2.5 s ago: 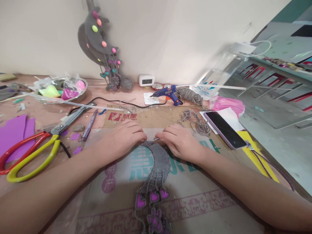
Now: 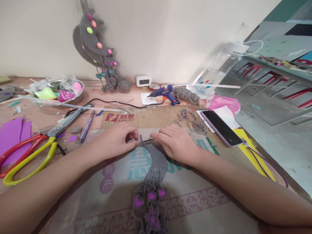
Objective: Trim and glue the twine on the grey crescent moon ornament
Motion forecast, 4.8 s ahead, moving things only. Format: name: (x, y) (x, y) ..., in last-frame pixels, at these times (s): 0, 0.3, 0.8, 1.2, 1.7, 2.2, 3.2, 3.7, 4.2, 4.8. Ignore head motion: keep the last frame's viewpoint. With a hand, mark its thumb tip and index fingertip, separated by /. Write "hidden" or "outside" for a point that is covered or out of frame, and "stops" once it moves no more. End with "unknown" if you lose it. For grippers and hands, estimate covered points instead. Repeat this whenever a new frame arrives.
left hand: (138, 141)/(137, 142) (139, 141)/(138, 142) (139, 141)/(137, 142) (140, 141)/(137, 142) (142, 140)/(147, 140) (140, 139)/(145, 141) (140, 140)/(145, 142) (141, 140)/(145, 142) (140, 137)/(148, 132) (136, 127)/(136, 135)
right hand: (158, 139)/(153, 137) (160, 139)/(155, 138) (157, 140)/(153, 139) (159, 140)/(154, 138) (157, 141)/(153, 139) (157, 140)/(154, 134) (151, 147)/(154, 141) (152, 150)/(154, 141) (155, 143)/(155, 134) (154, 142)/(155, 132)

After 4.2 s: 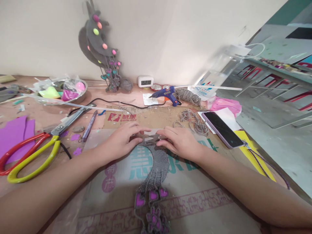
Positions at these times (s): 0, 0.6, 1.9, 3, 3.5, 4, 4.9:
left hand: (143, 137)/(150, 132) (139, 127)/(139, 135) (141, 140)/(145, 141) (137, 142)/(145, 146) (138, 141)/(140, 139) (141, 142)/(140, 140) (141, 142)/(140, 141)

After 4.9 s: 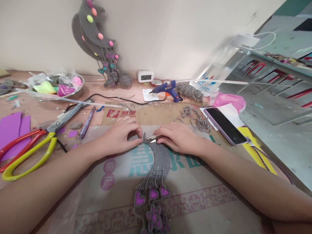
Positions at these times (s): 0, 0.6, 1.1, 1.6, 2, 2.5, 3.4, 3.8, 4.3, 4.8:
grey crescent moon ornament with purple hearts: (161, 166) (161, 166) (162, 165) (161, 162) (162, 163) (157, 150) (153, 155) stops
small pink thread snips: (156, 139) (155, 139) (157, 140) (167, 116) (168, 118) stops
left hand: (141, 139)/(140, 138) (141, 139)/(141, 138) (141, 139)/(141, 138) (142, 137)/(141, 138) (143, 140)/(144, 138) (137, 121)/(140, 126) (136, 134)/(137, 136) (137, 134)/(133, 141) (136, 133)/(136, 139) unknown
right hand: (158, 141)/(156, 136) (157, 140)/(156, 138) (159, 141)/(157, 137) (169, 120)/(165, 111) (161, 137)/(159, 129) (154, 127)/(156, 133) (148, 132)/(149, 137) (147, 133)/(148, 138) (148, 133)/(149, 138) (150, 131)/(151, 136)

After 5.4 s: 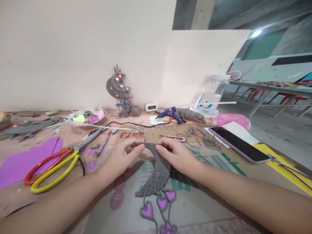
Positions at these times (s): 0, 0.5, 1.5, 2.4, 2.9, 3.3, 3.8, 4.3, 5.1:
left hand: (144, 145)/(145, 146) (145, 148)/(142, 154) (145, 147)/(144, 152) (143, 144)/(144, 149) (142, 148)/(142, 152) (143, 150)/(141, 152) (145, 147)/(142, 154) (145, 147)/(143, 154) (146, 146)/(148, 151)

